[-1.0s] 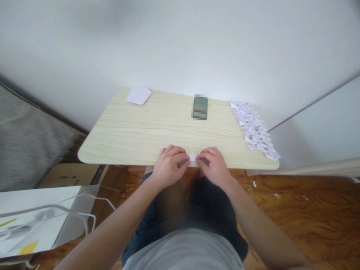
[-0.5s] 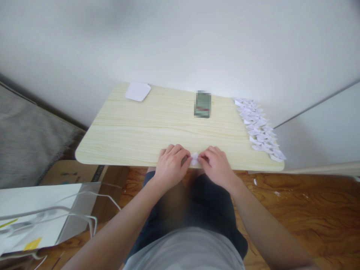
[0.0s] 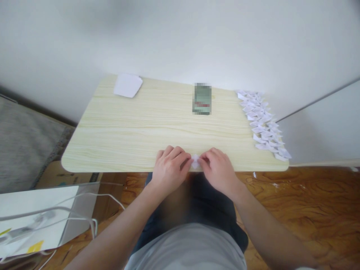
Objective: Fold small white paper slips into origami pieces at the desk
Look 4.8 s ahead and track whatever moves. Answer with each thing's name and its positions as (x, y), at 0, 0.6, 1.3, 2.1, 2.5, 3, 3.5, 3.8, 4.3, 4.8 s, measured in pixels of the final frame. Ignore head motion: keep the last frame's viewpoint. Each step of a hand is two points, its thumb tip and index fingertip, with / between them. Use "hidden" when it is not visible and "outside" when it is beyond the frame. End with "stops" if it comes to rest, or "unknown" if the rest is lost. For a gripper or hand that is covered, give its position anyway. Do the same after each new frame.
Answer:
small folded white paper: (195, 161) (195, 160) (195, 161) (195, 167) (193, 174) (193, 151) (194, 151) (196, 152) (196, 154) (197, 151)
left hand: (192, 160)/(190, 161) (191, 160)/(191, 161) (192, 159)/(189, 162) (188, 169)/(196, 162) (184, 175)/(194, 171) (191, 154)/(191, 153) (194, 151)/(193, 148) (191, 152)/(192, 152) (189, 154)/(193, 156) (193, 152)/(192, 150)
right hand: (200, 159)/(202, 163) (202, 160)/(202, 163) (202, 160)/(203, 163) (202, 165)/(195, 160) (201, 175)/(194, 171) (197, 154)/(198, 155) (197, 150)/(199, 149) (200, 151)/(199, 150) (201, 152)/(199, 152) (198, 153)/(201, 148)

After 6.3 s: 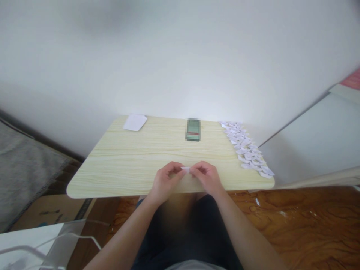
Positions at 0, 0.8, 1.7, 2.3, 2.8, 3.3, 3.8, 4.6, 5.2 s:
small folded white paper: (186, 170) (188, 171) (189, 171) (188, 170) (200, 145) (196, 79) (190, 82) (194, 87) (194, 87)
left hand: (185, 171)/(184, 170) (184, 174)/(187, 171) (185, 175)/(188, 172) (186, 173)/(187, 170) (198, 149)/(197, 146) (194, 80)/(195, 77) (188, 82)/(189, 78) (193, 85)/(190, 78) (194, 88)/(191, 80)
right hand: (191, 170)/(192, 172) (191, 171)/(192, 168) (191, 172)/(191, 167) (191, 171)/(190, 165) (202, 146)/(202, 140) (200, 83)/(202, 77) (192, 86)/(194, 80) (194, 86)/(195, 84) (196, 88)/(195, 88)

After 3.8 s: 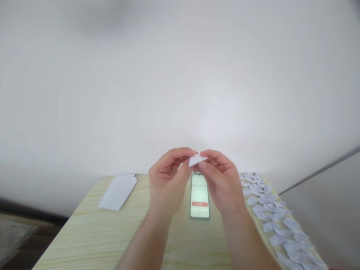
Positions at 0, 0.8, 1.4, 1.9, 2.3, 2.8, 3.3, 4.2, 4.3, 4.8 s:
small folded white paper: (196, 159) (202, 165) (201, 163) (196, 160) (199, 167) (198, 174) (198, 176) (199, 176) (200, 176) (200, 169)
left hand: (193, 160)/(194, 156) (200, 165)/(196, 154) (202, 166)/(197, 153) (197, 164)/(196, 160) (197, 169)/(198, 168) (195, 174)/(198, 177) (195, 178)/(200, 180) (194, 176)/(200, 181) (194, 173)/(198, 177) (195, 172)/(200, 171)
right hand: (200, 165)/(201, 155) (202, 163)/(204, 160) (204, 163)/(203, 164) (201, 164)/(200, 162) (199, 172)/(200, 167) (199, 175)/(200, 177) (202, 177)/(200, 178) (203, 175)/(201, 176) (204, 173)/(203, 173) (200, 168)/(200, 166)

